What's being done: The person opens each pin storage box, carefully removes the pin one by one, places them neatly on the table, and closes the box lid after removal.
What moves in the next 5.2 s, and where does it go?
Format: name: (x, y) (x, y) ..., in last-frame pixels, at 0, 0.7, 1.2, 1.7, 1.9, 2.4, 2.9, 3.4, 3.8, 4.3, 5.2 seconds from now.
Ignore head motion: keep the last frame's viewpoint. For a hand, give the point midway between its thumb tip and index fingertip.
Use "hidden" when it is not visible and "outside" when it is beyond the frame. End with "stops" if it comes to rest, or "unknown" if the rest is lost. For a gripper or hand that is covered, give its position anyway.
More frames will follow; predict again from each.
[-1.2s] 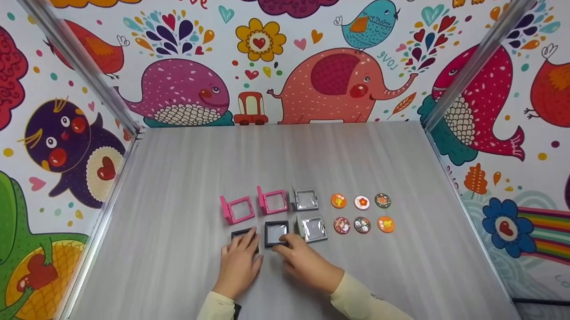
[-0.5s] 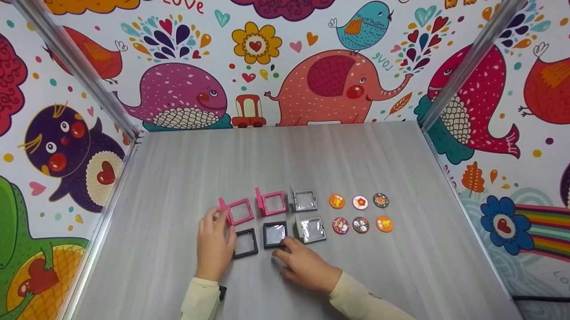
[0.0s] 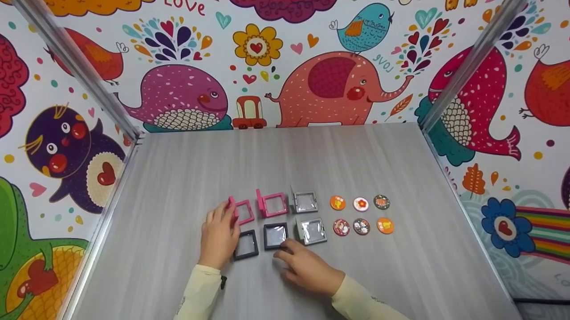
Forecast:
left hand: (236, 217) (254, 222) (256, 220) (256, 220) (256, 220) (256, 221) (256, 221) (256, 221) (257, 221) (256, 221) (262, 206)
right hand: (278, 267) (294, 249) (300, 245) (308, 239) (307, 239) (303, 240) (313, 242) (313, 235) (287, 211) (297, 208) (305, 208)

